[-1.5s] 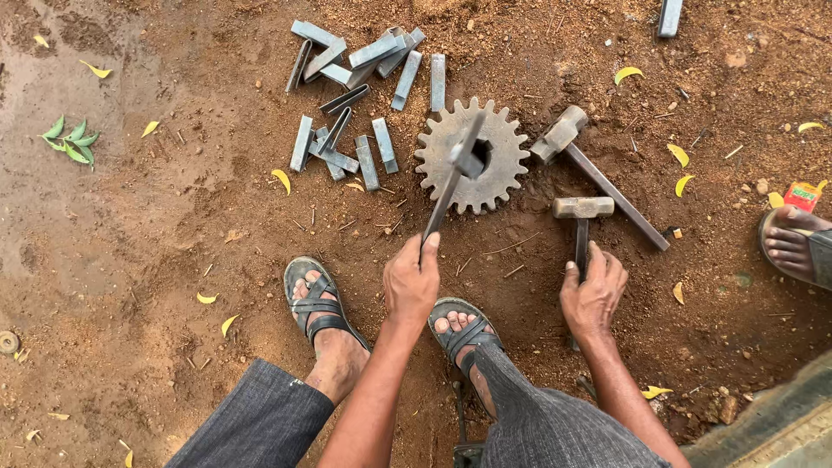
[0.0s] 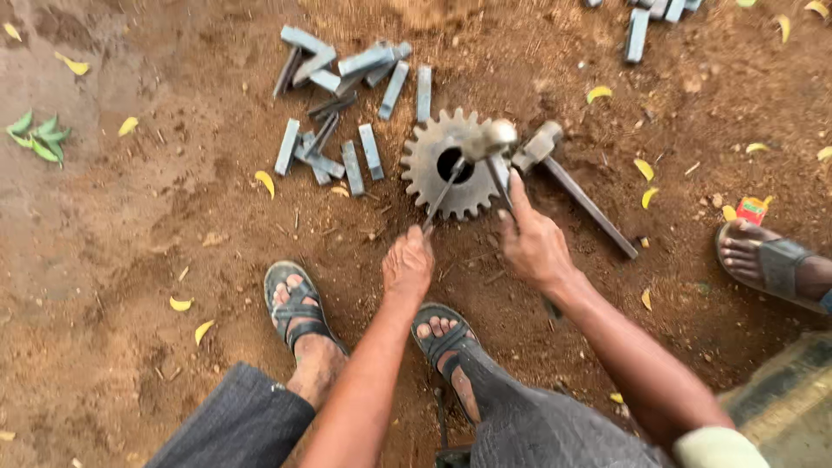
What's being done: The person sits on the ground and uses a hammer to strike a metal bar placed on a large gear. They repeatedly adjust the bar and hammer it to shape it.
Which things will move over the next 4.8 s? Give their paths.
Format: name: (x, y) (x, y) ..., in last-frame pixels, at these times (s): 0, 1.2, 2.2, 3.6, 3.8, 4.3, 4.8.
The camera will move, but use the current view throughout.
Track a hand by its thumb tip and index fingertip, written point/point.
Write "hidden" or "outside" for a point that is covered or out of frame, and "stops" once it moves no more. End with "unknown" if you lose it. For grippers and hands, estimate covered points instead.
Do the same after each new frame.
long flat metal bar: (441, 198) (444, 195) (436, 184) (446, 211) (437, 214) stops
small hammer with metal handle: (502, 182) (516, 181) (542, 214) stops
U-shaped folded metal strip: (459, 166) (458, 161) (446, 157) (451, 165) (449, 170) (433, 176) (432, 177)
left hand: (426, 234)/(418, 240) (426, 235)/(418, 239) (424, 231)/(418, 253) (434, 252)/(434, 284) (429, 251)/(432, 283) (422, 252)/(428, 283) (420, 250)/(429, 282)
right hand: (507, 215)/(522, 172) (513, 223)/(535, 178) (533, 235)/(546, 209) (470, 190)/(479, 174) (464, 187)/(474, 169) (449, 193)/(455, 170) (447, 194)/(455, 171)

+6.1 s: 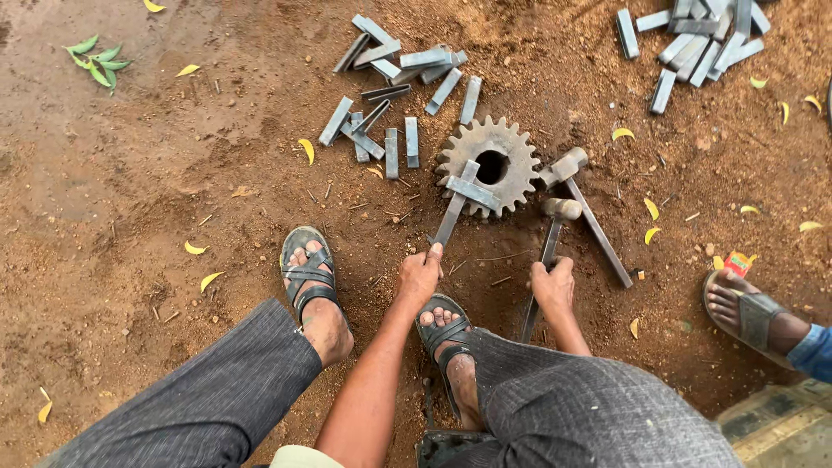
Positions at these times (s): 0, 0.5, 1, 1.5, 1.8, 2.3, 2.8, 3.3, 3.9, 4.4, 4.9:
long flat metal bar: (451, 216) (484, 237) (446, 211) (444, 210) (444, 212) (444, 206) (440, 200) (396, 188) (443, 197) (462, 224) (458, 219)
small hammer with metal handle: (551, 243) (558, 236) (505, 234) (579, 278) (520, 231) (504, 237) (523, 251) (600, 125) stops
U-shaped folded metal strip: (473, 194) (471, 191) (471, 191) (471, 191) (471, 191) (471, 191) (471, 191) (481, 176) stops
left hand: (437, 245)/(438, 275) (451, 271)/(447, 296) (428, 247)/(425, 275) (427, 249)/(424, 276) (428, 245)/(425, 269) (428, 247)/(424, 271) (422, 242)/(424, 266) (397, 230)/(404, 252) (436, 242)/(440, 262) (440, 269)/(424, 264) (434, 264)/(421, 256)
right hand: (540, 263)/(554, 261) (543, 259)/(546, 263) (501, 256)/(511, 252) (524, 254)/(531, 238) (510, 251)/(520, 249) (502, 249)/(513, 249) (529, 259)/(537, 261) (488, 194)/(496, 184) (499, 204)/(500, 192) (486, 212)/(483, 201) (492, 210)/(490, 199)

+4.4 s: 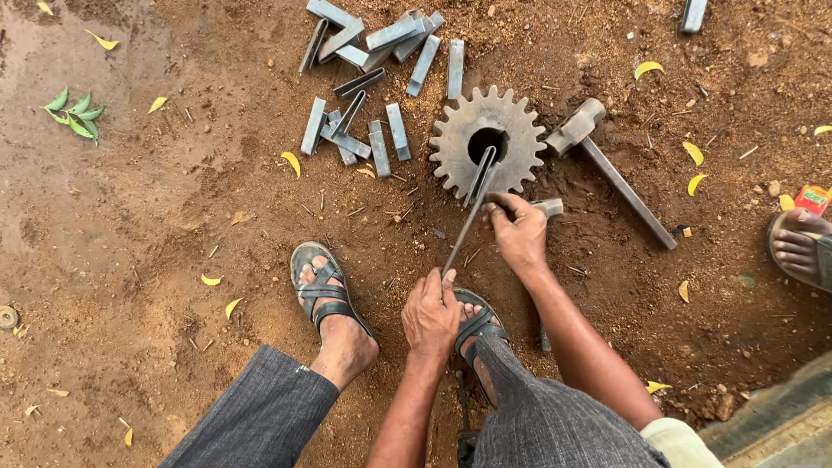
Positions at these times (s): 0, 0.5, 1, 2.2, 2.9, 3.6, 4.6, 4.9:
small hammer with metal handle: (549, 218) (549, 218) (549, 218) (549, 218) (549, 218) (549, 218) (549, 218) (554, 251)
U-shaped folded metal strip: (480, 175) (478, 175) (480, 171) (478, 179) (478, 180) (476, 179) (505, 178) (507, 181)
left hand: (448, 279)/(433, 271) (442, 274)/(428, 263) (447, 274)/(431, 266) (436, 274)/(423, 264) (435, 271)/(423, 258) (435, 270)/(423, 254) (451, 247)/(438, 231) (455, 249)/(442, 233)
right hand: (492, 209)/(488, 196) (497, 206)/(495, 193) (494, 191)/(478, 147) (480, 199)/(488, 146) (476, 202)/(485, 150) (485, 197)/(485, 150) (524, 255)/(550, 244) (525, 264)/(531, 254)

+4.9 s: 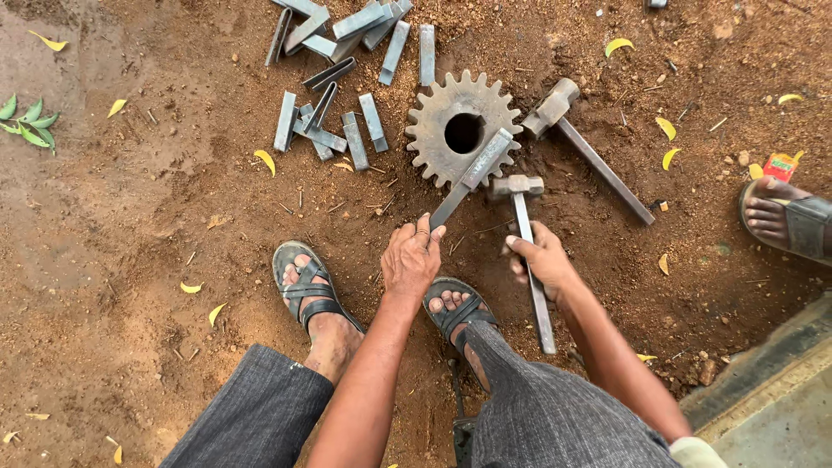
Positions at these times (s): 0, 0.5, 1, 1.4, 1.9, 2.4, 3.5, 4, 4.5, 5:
long flat metal bar: (456, 195) (453, 192) (455, 197) (459, 196) (463, 187) (463, 185) (454, 214) (440, 213) (421, 212) (424, 208)
small hammer with metal handle: (524, 224) (537, 225) (498, 204) (501, 190) (541, 162) (552, 225) (556, 221) (556, 221) (556, 221) (545, 227)
U-shaped folded metal strip: (486, 157) (481, 156) (488, 150) (492, 148) (486, 150) (481, 145) (482, 166) (461, 161) (434, 169) (432, 167)
left hand: (440, 232)/(426, 217) (437, 233)/(422, 219) (442, 232)/(429, 225) (445, 237)/(433, 233) (450, 230)/(438, 225) (444, 224)/(450, 241) (428, 249)/(440, 278) (410, 244)/(417, 283) stops
right hand: (512, 241)/(518, 230) (515, 234)/(545, 199) (511, 218)/(519, 177) (514, 213)/(523, 168) (538, 196)/(558, 146) (543, 246)/(558, 222) (479, 172)/(479, 165) (469, 165)/(473, 165) (506, 171)/(516, 173) (538, 245)/(550, 238)

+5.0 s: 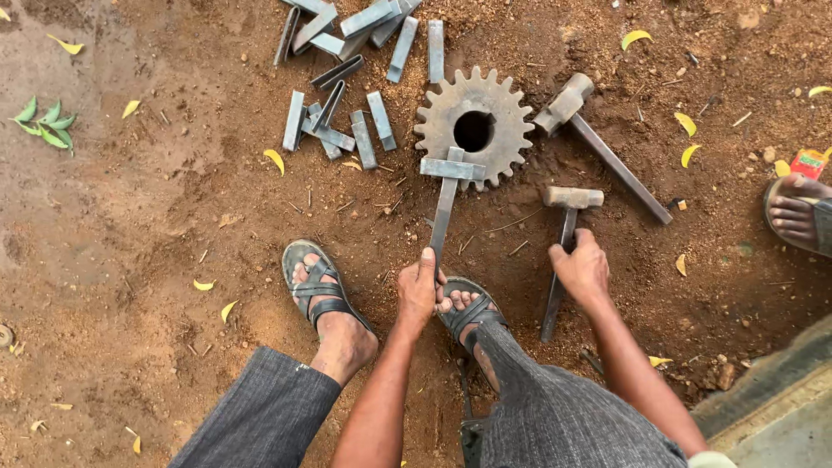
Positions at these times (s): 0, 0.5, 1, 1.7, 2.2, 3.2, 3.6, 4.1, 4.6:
long flat metal bar: (443, 211) (442, 213) (444, 202) (444, 204) (465, 220) (452, 191) (456, 186) (464, 197) (467, 196)
small hammer with metal handle: (568, 231) (534, 228) (518, 182) (541, 229) (547, 240) stops
U-shaped folded metal strip: (452, 169) (452, 171) (457, 162) (456, 165) (476, 176) (497, 168) stops
left hand: (426, 252)/(441, 283) (429, 251)/(442, 281) (432, 249)/(441, 277) (430, 246)/(442, 277) (438, 252)/(437, 285) (426, 241)/(428, 265) (423, 232)/(415, 257) (433, 234)/(417, 256) (435, 233)/(426, 232)
right hand: (559, 249)/(572, 241) (527, 247)/(546, 207) (508, 214)/(535, 172) (538, 241)/(551, 210) (475, 176)/(468, 162) (517, 155)/(514, 145) (526, 146)/(520, 121) (533, 154)/(527, 110) (531, 155)/(525, 115)

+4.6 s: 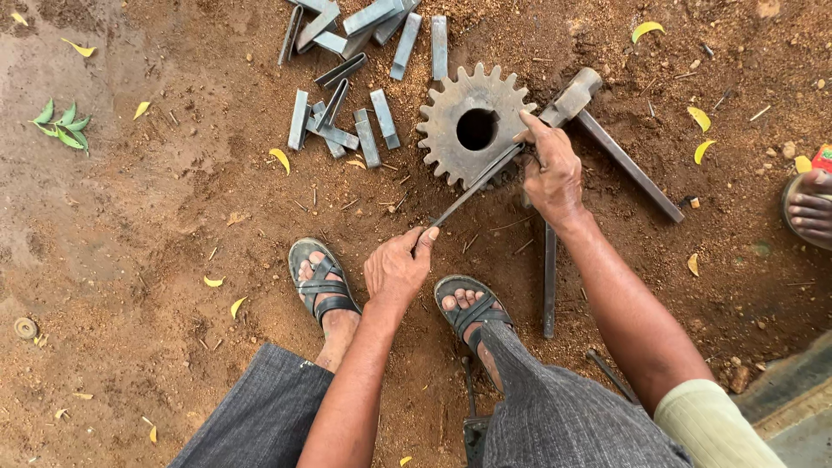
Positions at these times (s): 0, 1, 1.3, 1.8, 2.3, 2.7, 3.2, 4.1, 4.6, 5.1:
small hammer with metal handle: (550, 242) (558, 222) (572, 213) (581, 179) (536, 214) (550, 212) (522, 185) (579, 229) (574, 232) (577, 225)
left hand: (434, 232)/(426, 231) (428, 245)/(424, 232) (426, 254)/(424, 231) (431, 248)/(426, 223) (430, 241)/(426, 222) (448, 235)/(432, 217) (450, 238)/(436, 222) (451, 227)/(444, 223) (450, 232)/(444, 224) (449, 236)/(441, 233)
right hand: (533, 152)/(526, 112) (543, 235)/(551, 222) (550, 240)/(591, 199) (564, 202)/(588, 160) (529, 236)/(535, 195) (544, 240)/(564, 191) (528, 210)/(542, 165) (574, 250)/(594, 218) (570, 242)/(585, 220) (518, 207)/(523, 185)

